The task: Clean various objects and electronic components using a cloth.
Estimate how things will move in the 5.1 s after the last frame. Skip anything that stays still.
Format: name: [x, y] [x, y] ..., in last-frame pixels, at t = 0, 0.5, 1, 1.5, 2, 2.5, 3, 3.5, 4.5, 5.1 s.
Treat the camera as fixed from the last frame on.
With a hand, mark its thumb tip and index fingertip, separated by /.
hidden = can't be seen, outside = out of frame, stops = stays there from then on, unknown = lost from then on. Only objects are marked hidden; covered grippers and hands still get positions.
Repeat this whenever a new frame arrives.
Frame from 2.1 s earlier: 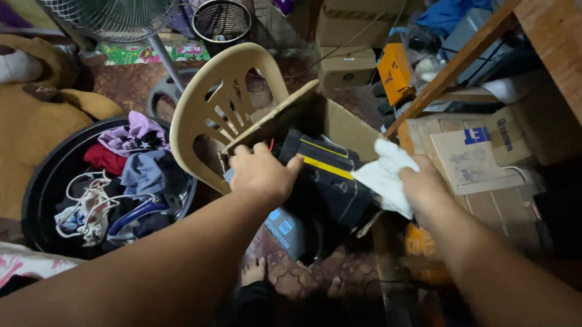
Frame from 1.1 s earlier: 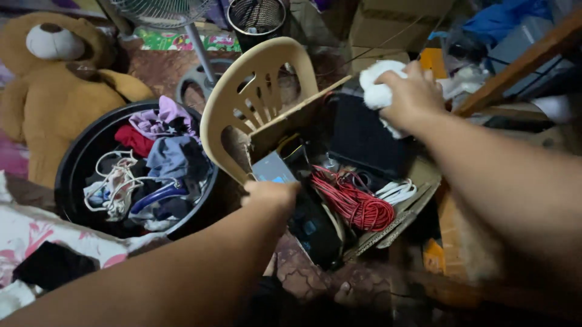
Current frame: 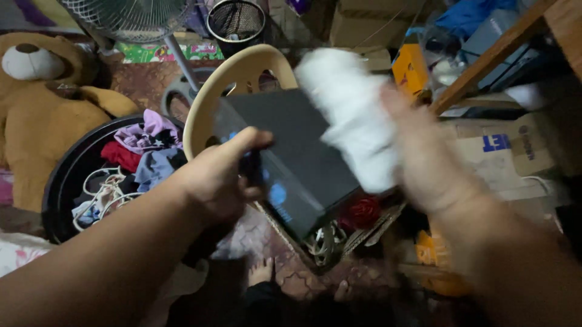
white cloth: [353, 116] [366, 133] [390, 130] [422, 145] [430, 178] [336, 101] [264, 99] [425, 146] [451, 47] [425, 54]
black and blue LED light box: [291, 162] [335, 144] [397, 72] [319, 161] [387, 102] [390, 106] [380, 186] [380, 121] [402, 117] [359, 125]
left hand: [265, 135]/[276, 142] [298, 127]/[301, 129] [369, 156]/[317, 100] [372, 194]/[361, 136] [295, 97]/[301, 125] [304, 118]/[315, 118] [327, 154]/[314, 119] [294, 117]/[310, 119] [284, 70]/[332, 118] [300, 101]/[322, 117]
right hand: [373, 98]/[352, 93] [374, 139]/[373, 121] [394, 52]/[354, 62] [384, 117]/[365, 136] [470, 97]/[422, 101] [351, 91]/[337, 105] [259, 73]/[261, 59] [418, 103]/[390, 123] [427, 62]/[401, 73] [382, 118]/[433, 62]

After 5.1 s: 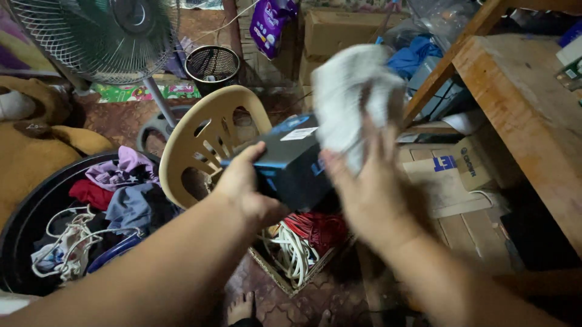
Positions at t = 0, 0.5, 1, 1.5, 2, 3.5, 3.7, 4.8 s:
white cloth: [355, 102] [284, 150] [321, 128] [424, 150] [345, 103] [313, 132] [342, 157] [399, 107]
black and blue LED light box: [291, 162] [337, 156] [326, 214] [350, 185] [311, 168] [300, 182] [298, 177] [333, 167]
left hand: [265, 139]/[287, 151] [294, 125]/[318, 131] [321, 169]/[325, 182] [290, 165]/[312, 179] [307, 94]/[336, 139] [278, 145]/[301, 154] [281, 149]/[298, 158] [351, 84]/[298, 121]
right hand: [327, 152]/[363, 107] [299, 165]/[298, 142] [308, 149]/[319, 122] [406, 148]/[384, 152] [348, 135]/[321, 139] [315, 132]/[319, 124] [346, 161]/[345, 162] [367, 119]/[339, 137]

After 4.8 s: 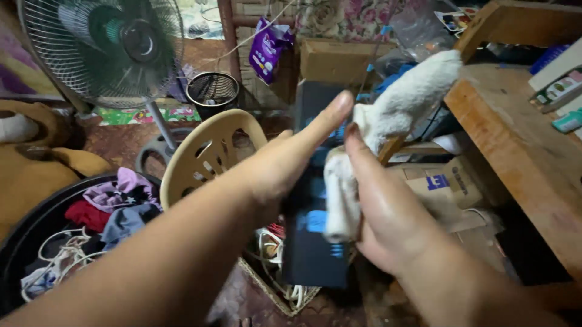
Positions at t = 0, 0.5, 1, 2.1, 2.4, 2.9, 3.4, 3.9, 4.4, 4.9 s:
white cloth: [377, 132] [318, 147] [268, 154] [260, 204] [375, 198] [375, 193] [354, 193] [342, 204] [311, 199] [323, 212]
black and blue LED light box: [318, 186] [290, 192] [314, 230] [287, 164] [288, 180] [287, 176] [284, 176] [279, 177] [271, 178] [272, 178]
left hand: [332, 110]/[286, 143] [273, 131]/[295, 139] [284, 147]/[305, 156] [246, 140]/[280, 155] [248, 136]/[268, 138] [243, 131]/[267, 135] [245, 131]/[264, 134] [240, 130]/[268, 137] [250, 134]/[276, 141] [249, 136]/[275, 143]
right hand: [348, 142]/[324, 158] [319, 160]/[316, 172] [281, 111]/[271, 90] [271, 231]/[245, 201] [368, 175]/[365, 158] [384, 188]/[359, 172] [372, 193]/[343, 180] [356, 196]/[328, 186] [323, 204]/[290, 186] [340, 225]/[308, 210]

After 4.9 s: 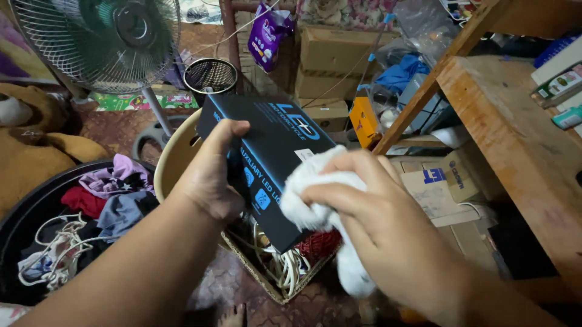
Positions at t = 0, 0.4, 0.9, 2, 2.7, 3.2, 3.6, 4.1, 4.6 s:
white cloth: [323, 200] [324, 203] [335, 211] [301, 177] [365, 156] [449, 225] [418, 242] [430, 199] outside
black and blue LED light box: [271, 165] [273, 167] [278, 166] [281, 175] [319, 194] [328, 205] [329, 182] [344, 171] [495, 153]
left hand: [247, 122]/[273, 129] [250, 125]/[277, 133] [252, 123]/[278, 131] [264, 129]/[299, 140] [272, 142]/[294, 157] [264, 141]/[295, 161] [285, 124]/[315, 154] [317, 145]/[331, 168] [457, 114]/[465, 142]
right hand: [340, 212]/[307, 198] [340, 214]/[309, 204] [343, 214]/[315, 203] [316, 187]/[287, 165] [343, 102]/[331, 105] [374, 151]/[345, 166] [388, 178]/[372, 181] [416, 153]/[413, 165] outside

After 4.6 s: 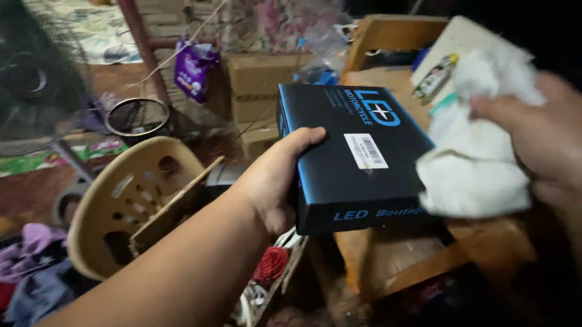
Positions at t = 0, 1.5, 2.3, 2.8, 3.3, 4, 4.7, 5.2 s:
white cloth: [477, 145] outside outside outside stops
black and blue LED light box: [359, 156] [519, 171] [526, 173] [523, 162] [521, 162] [531, 162] [535, 160] [530, 160]
pair of small bottles, clear and teal: [438, 89] [438, 89] [438, 89] [438, 89] [438, 76] [483, 37] [556, 71] [534, 84]
left hand: [319, 130]/[342, 150] [523, 149]/[498, 152] [499, 98]/[497, 144] [526, 140]/[490, 95] [530, 145]/[497, 96] [535, 148]/[500, 99] [540, 144]/[500, 104] [539, 143]/[500, 103]
right hand: [484, 88]/[493, 75] [519, 123]/[546, 64] [511, 142]/[507, 102] [503, 58]/[498, 52] [466, 83]/[453, 70] [510, 49]/[492, 33] [581, 81]/[566, 72] [562, 91]/[556, 85]

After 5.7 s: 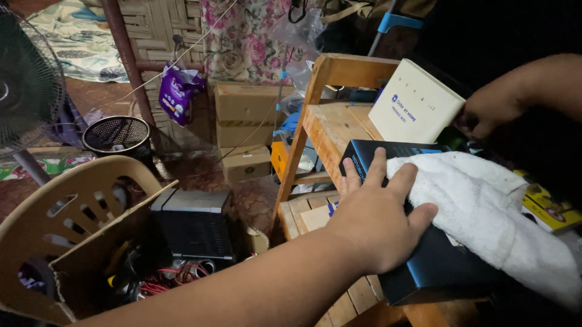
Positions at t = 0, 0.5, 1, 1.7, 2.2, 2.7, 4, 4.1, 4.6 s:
white cloth: [480, 211] [480, 211] [480, 211] [480, 211] [480, 211] [402, 176] [129, 208] [120, 251] [163, 257]
black and blue LED light box: [427, 223] [428, 222] [433, 223] [433, 224] [438, 232] [432, 238] hidden hidden hidden
white wifi router: [416, 104] [416, 104] [416, 104] [403, 102] [412, 108] [412, 108] hidden hidden hidden
red wire bundle: [166, 282] [166, 282] [166, 282] [166, 282] [166, 282] [166, 282] [166, 282] [27, 301] [98, 270]
left hand: [433, 209]/[409, 164] [434, 208]/[408, 162] [433, 215]/[349, 152] [438, 217]/[342, 186] [426, 202]/[361, 200] [331, 158]/[333, 160] [64, 247]/[89, 266] [70, 249]/[106, 261] [135, 251]/[164, 258]
right hand: [539, 161]/[531, 149] [521, 170]/[513, 154] [457, 133]/[452, 118] [416, 98]/[433, 87] [452, 129]/[475, 130] [381, 136]/[384, 118] [163, 217]/[168, 194] [157, 260]/[159, 243] [172, 265]/[180, 251]

